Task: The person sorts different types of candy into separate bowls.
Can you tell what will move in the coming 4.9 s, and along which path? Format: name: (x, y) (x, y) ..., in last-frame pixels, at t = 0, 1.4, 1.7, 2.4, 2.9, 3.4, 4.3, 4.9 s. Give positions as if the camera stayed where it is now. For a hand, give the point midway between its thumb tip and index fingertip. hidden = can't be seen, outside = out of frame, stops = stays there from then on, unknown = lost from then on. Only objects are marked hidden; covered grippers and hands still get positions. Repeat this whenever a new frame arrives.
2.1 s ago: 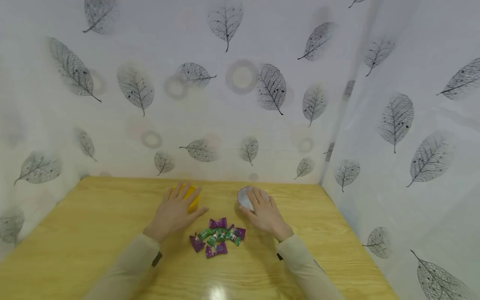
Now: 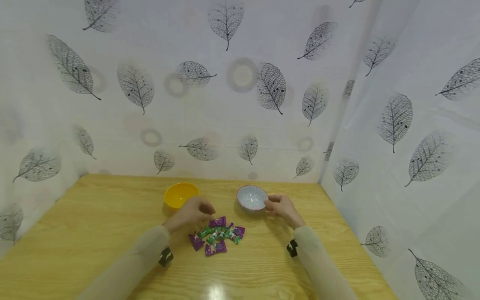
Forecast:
purple wrapped candy: (218, 223) (220, 222) (219, 222) (221, 222) (221, 218) (225, 213) (235, 197) (240, 195)
left hand: (213, 216) (218, 223) (217, 224) (217, 223) (218, 220) (223, 218) (234, 201) (240, 199)

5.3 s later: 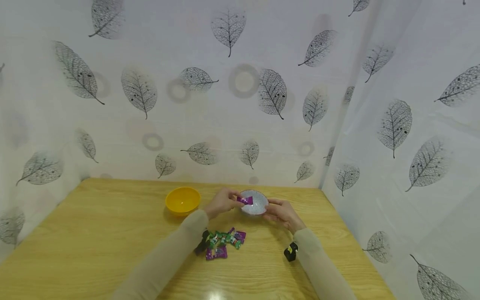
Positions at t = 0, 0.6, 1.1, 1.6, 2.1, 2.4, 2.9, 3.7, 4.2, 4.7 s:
purple wrapped candy: (245, 200) (254, 208) stops
purple wrapped candy: (238, 235) (238, 235) (238, 235) (238, 235) (239, 234) (239, 234) (239, 234) (236, 226) (238, 219) (245, 204)
left hand: (244, 203) (239, 198) (231, 211) (236, 231) (236, 234) (236, 234) (235, 235) (234, 227) (238, 220) (242, 207)

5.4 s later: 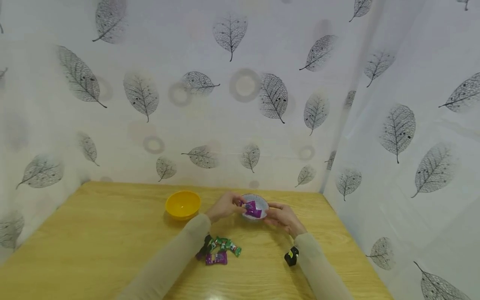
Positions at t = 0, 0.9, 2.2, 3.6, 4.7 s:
left hand: (247, 208) (244, 205) (212, 220) (194, 251) (196, 253)

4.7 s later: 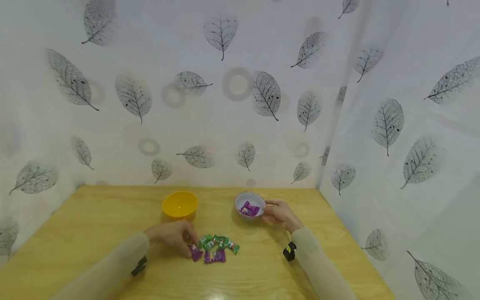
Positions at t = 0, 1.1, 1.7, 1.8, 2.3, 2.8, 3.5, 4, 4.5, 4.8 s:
purple wrapped candy: (195, 253) (194, 247) (203, 235) (206, 234) (215, 225) (225, 218) (243, 207) (246, 205) stops
left hand: (193, 252) (192, 248) (202, 238) (204, 236) (213, 227) (224, 220) (239, 209) stops

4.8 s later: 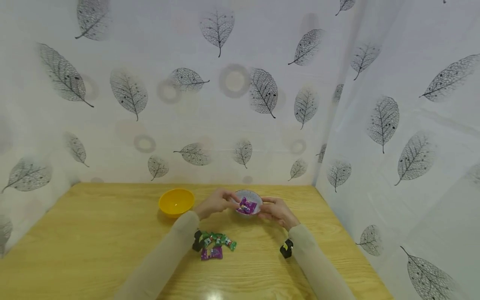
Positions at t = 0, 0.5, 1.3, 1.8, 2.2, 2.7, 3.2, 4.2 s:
left hand: (239, 205) (234, 214) (217, 235) (209, 246) (209, 248) (210, 249) (211, 255) (208, 255)

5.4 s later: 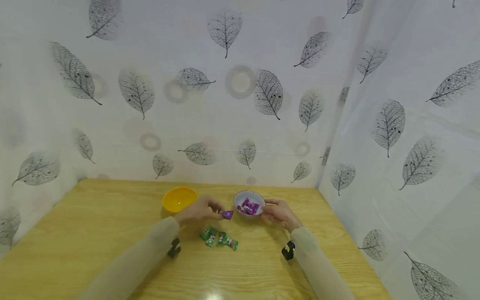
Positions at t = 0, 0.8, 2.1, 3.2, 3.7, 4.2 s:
purple wrapped candy: (227, 214) (238, 206) stops
left hand: (224, 218) (234, 208) (242, 200) (223, 198) (211, 198) (194, 194)
right hand: (262, 206) (262, 205) (262, 205) (266, 202) (266, 199) (253, 200)

